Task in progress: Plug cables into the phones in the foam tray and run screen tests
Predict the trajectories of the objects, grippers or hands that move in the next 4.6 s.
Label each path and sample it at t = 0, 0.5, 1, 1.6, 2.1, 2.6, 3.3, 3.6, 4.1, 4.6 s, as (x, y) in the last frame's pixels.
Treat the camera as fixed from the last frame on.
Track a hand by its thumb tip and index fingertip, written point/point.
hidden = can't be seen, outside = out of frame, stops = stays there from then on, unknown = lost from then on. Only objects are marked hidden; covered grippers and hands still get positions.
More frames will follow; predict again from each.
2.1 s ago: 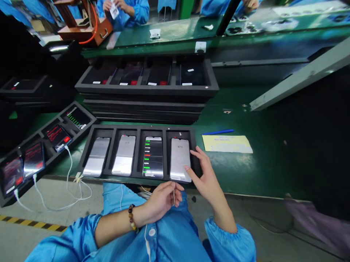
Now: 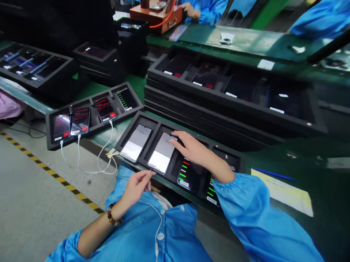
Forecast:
white cable: (149, 176) (149, 175) (150, 177) (152, 186) stops
white cable: (68, 167) (68, 167) (68, 167) (66, 156) (74, 158) (74, 158) (88, 157) (95, 163) (86, 169) hidden
white cable: (79, 169) (79, 169) (79, 169) (79, 169) (79, 169) (79, 169) (83, 173) (89, 175) (92, 177) hidden
white cable: (100, 154) (100, 154) (100, 154) (100, 154) (102, 151) (100, 151) (90, 150) (108, 170) stops
black smartphone: (162, 153) (163, 153) (163, 153) (161, 162) stops
left hand: (154, 173)/(157, 176) (151, 168)/(155, 175) (154, 164)/(157, 173) (56, 147)/(59, 149) (64, 141)/(67, 147) (64, 143)/(66, 145) (81, 132)/(88, 140) (81, 135)/(87, 142) (70, 148)/(77, 154) unknown
right hand: (171, 141)/(169, 135) (169, 137)/(166, 133) (169, 135)/(165, 134) (115, 128)/(122, 131) (108, 125)/(115, 128) (111, 126)/(115, 128) (114, 131)/(118, 134) (115, 126)/(121, 130) (125, 112)/(129, 107) (121, 111)/(129, 103)

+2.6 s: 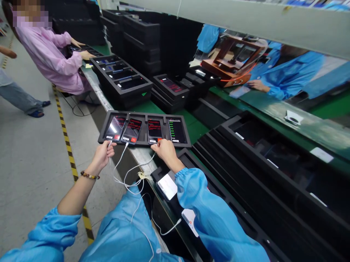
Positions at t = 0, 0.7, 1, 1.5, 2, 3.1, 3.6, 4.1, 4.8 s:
white cable: (111, 156) (123, 164) (125, 172) (114, 171) hidden (118, 179) (132, 184) (144, 178) (146, 183)
white cable: (115, 171) (116, 179) (119, 183) (118, 185) hidden (129, 185) hidden hidden hidden
white cable: (138, 166) (133, 162) (143, 193) (143, 193) (143, 193) (143, 193) (143, 193) hidden hidden
black smartphone: (177, 131) (177, 131) (177, 131) (176, 130) (176, 129) (173, 129) (177, 139) (175, 139) (172, 139)
left hand: (112, 140)/(113, 144) (132, 140)/(132, 148) (129, 141)/(129, 150) (114, 147)/(115, 154) unknown
right hand: (155, 146)/(156, 149) (156, 152)/(157, 156) (159, 149)/(162, 155) (173, 140)/(177, 136) (167, 136)/(177, 131) (166, 131)/(180, 125) (174, 135)/(182, 129) (171, 129)/(173, 125) (172, 131)/(174, 127)

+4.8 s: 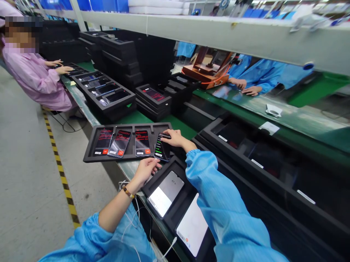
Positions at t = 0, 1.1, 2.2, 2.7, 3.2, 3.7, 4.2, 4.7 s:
white cable: (167, 252) (167, 252) (167, 252) (167, 252) hidden hidden hidden (164, 244)
white cable: (137, 200) (137, 201) (143, 177) stops
left hand: (162, 159)/(161, 163) (166, 160)/(165, 164) (173, 214)/(175, 203) outside/(214, 234) (198, 261)/(201, 229) outside/(212, 246) (196, 258)/(203, 240) (182, 249)/(179, 244)
right hand: (160, 139)/(163, 134) (157, 141)/(162, 136) (274, 257)/(249, 225) outside outside outside outside outside

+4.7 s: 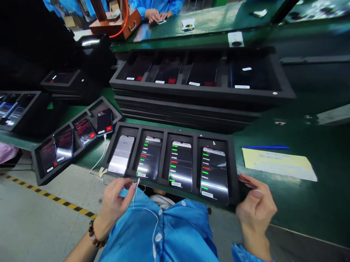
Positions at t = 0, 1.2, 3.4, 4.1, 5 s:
white cable: (135, 191) (125, 182) (134, 197) stops
left hand: (137, 184)/(136, 183) (107, 177)/(119, 175) (127, 173)/(125, 162) (121, 173)/(121, 167) (112, 170)/(110, 181)
right hand: (257, 190)/(239, 177) (123, 146)/(126, 141) unknown

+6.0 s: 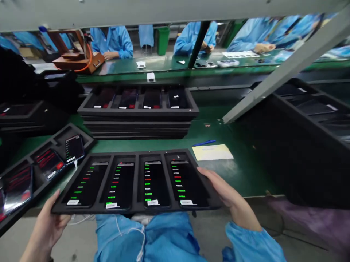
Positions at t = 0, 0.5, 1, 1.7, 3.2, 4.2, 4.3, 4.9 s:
black foam tray: (137, 183) (144, 180) (138, 181) (142, 180) (155, 167) (157, 169) stops
blue pen: (205, 143) (205, 143) (205, 143) (217, 125) (228, 197) (196, 190) (196, 190) (175, 186)
black smartphone: (87, 184) (93, 180) (94, 180) (101, 177) (121, 161) (117, 163) stops
black smartphone: (120, 186) (126, 180) (125, 179) (130, 178) (143, 163) stops
black smartphone: (187, 183) (192, 175) (181, 178) (186, 177) (193, 166) stops
left hand: (66, 187)/(52, 208) (58, 196)/(47, 214) (75, 199)/(64, 209) (87, 184)/(75, 205) (98, 173)/(98, 178) stops

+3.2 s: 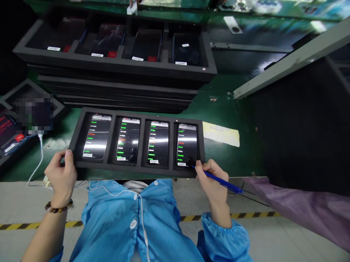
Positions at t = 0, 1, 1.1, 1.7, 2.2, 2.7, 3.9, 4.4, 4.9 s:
black foam tray: (143, 143) (144, 143) (144, 143) (145, 143) (145, 142) (144, 143) (142, 145) (147, 147) outside
blue pen: (218, 180) (185, 172) (185, 172) (164, 168) (148, 169) (144, 170) (159, 169) (240, 184) (343, 237)
black smartphone: (97, 137) (98, 137) (97, 137) (98, 137) (98, 138) (98, 138) (95, 141) (90, 141) (233, 125)
black smartphone: (127, 140) (128, 141) (128, 141) (129, 141) (129, 141) (129, 140) (127, 144) (132, 143) (329, 129)
black smartphone: (186, 146) (186, 144) (186, 144) (185, 145) (182, 147) (181, 147) (182, 145) (198, 146) hidden
left hand: (70, 150)/(73, 155) (70, 152)/(73, 155) (70, 152)/(73, 155) (69, 152)/(73, 155) (70, 153)/(74, 155) (70, 153)/(74, 157) (77, 154)/(80, 156) unknown
right hand: (198, 161)/(206, 177) (167, 158)/(176, 172) (167, 157)/(176, 171) (146, 157)/(155, 162) (134, 158)/(142, 169) (125, 159)/(133, 166) (150, 153)/(145, 155) (237, 164)/(224, 170) outside/(331, 183)

